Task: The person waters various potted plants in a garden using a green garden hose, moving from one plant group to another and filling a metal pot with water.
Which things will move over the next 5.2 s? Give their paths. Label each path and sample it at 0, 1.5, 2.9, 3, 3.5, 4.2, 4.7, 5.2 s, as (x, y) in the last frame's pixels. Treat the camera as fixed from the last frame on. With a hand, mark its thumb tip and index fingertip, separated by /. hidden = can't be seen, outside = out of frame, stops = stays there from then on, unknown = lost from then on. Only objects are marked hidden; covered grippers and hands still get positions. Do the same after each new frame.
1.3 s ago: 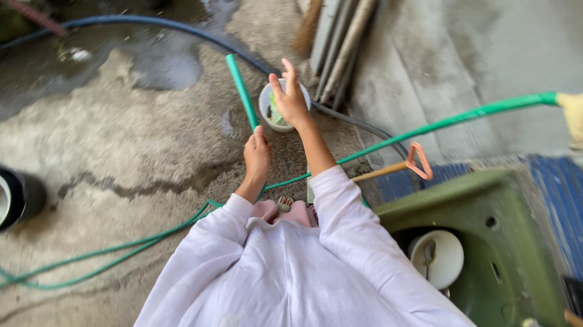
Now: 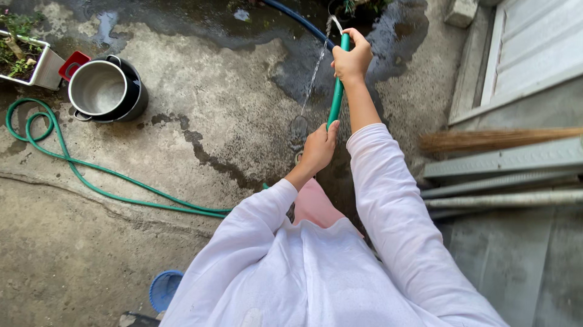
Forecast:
green garden hose: (335, 103) outside outside outside outside stops
left hand: (336, 121)/(332, 135) outside outside outside outside stops
right hand: (339, 47)/(343, 33) outside outside outside outside outside outside outside

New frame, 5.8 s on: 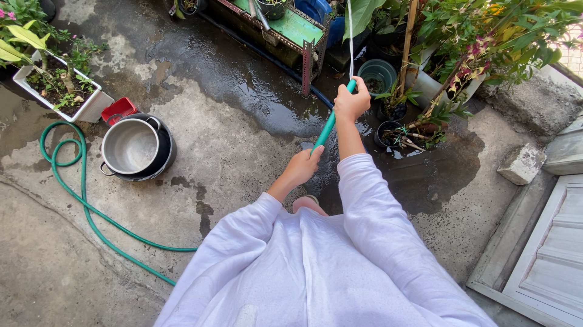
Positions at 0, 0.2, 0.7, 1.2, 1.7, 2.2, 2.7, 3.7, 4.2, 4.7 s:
green garden hose: (327, 130) (327, 134) (327, 137) (334, 135) (357, 151) (361, 151) (365, 149) (364, 145) (363, 145) (362, 151)
left hand: (322, 147)/(316, 164) (322, 150)/(317, 167) (322, 153)/(316, 170) (327, 152)/(319, 168) (349, 165)/(339, 180) (351, 165)/(341, 179) (355, 163)/(344, 177) (354, 160)/(344, 175) (353, 161)/(344, 175) (352, 166)/(341, 180)
right hand: (344, 85)/(349, 79) (343, 91)/(348, 86) (344, 96)/(349, 91) (361, 92)/(369, 84) (388, 109)/(396, 104) (394, 113)/(403, 108) (398, 110)/(406, 106) (395, 105)/(403, 101) (394, 105)/(402, 99) (396, 111)/(403, 107)

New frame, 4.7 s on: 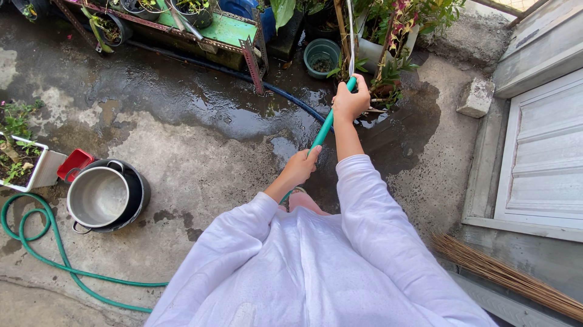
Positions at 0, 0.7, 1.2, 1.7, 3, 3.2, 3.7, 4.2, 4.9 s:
green garden hose: (324, 130) (322, 143) (313, 144) (307, 144) (338, 119) (343, 115) (350, 116) (356, 116) (356, 115)
left hand: (319, 147)/(313, 163) (316, 160)/(310, 175) (305, 160)/(299, 176) (300, 160)/(295, 175) (333, 136)/(327, 153) (339, 133)/(333, 150) (347, 132)/(342, 149) (354, 131)/(347, 149) (354, 133)/(347, 151)
right hand: (344, 83)/(349, 77) (342, 101)/(347, 96) (335, 102)/(341, 96) (329, 97)/(336, 90) (355, 74)/(360, 67) (360, 70)/(365, 63) (366, 72)/(370, 66) (370, 69)/(373, 65) (372, 64)/(375, 58)

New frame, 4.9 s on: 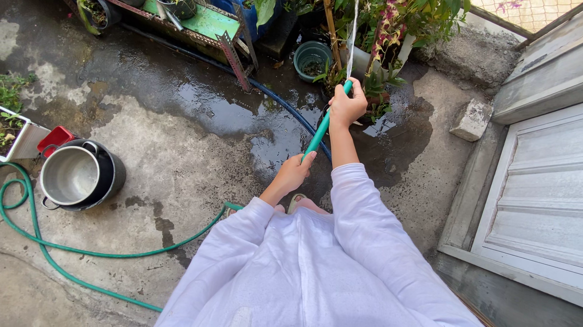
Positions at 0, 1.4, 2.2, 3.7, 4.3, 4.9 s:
green garden hose: (320, 134) (325, 185) (319, 175) (314, 160) stops
left hand: (314, 153)/(308, 170) (318, 197)/(308, 214) (312, 187)/(304, 203) (308, 172)/(300, 189) stops
right hand: (340, 85)/(344, 79) (342, 155)/(352, 147) (334, 145)/(341, 138) (331, 132)/(337, 127) (335, 138)/(340, 133) (332, 137)/(339, 130)

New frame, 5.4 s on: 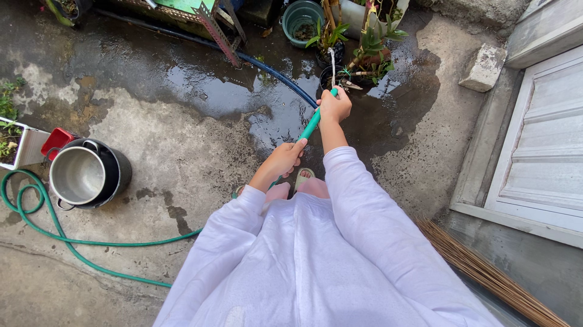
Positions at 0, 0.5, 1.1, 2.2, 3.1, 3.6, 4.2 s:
green garden hose: (312, 125) (314, 128) (313, 128) (268, 161) (266, 170) (269, 172) (275, 174)
left hand: (305, 139)/(299, 157) (306, 141)/(299, 159) (305, 141)/(297, 159) (250, 174)/(240, 189) (248, 186)/(239, 200) (253, 189)/(243, 202) (260, 190)/(248, 204)
right hand: (326, 93)/(331, 85) (327, 98)/(332, 90) (331, 97)/(338, 91) (296, 134)/(306, 128) (293, 142)/(301, 134) (294, 143)/(305, 135) (301, 145)/(309, 137)

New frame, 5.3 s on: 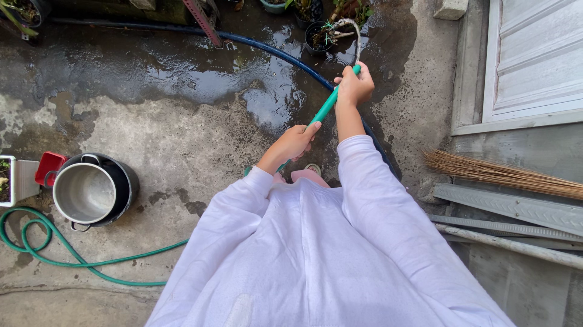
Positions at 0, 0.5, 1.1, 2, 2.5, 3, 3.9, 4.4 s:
green garden hose: (326, 107) (330, 106) (333, 106) (336, 106) (337, 111) (331, 110) (351, 85) (389, 54)
left hand: (319, 122)/(309, 141) (324, 121)/(312, 141) (325, 121)/(313, 140) (329, 123)/(317, 142) (329, 126)/(317, 144) (324, 126)/(312, 144) (345, 106)/(334, 126) (387, 73)/(377, 96)
right hand: (347, 70)/(356, 61) (352, 71)/(360, 62) (355, 68)/(364, 59) (359, 64)/(366, 56) (359, 73)/(366, 64) (352, 71)/(358, 62) (367, 41)/(372, 30) outside

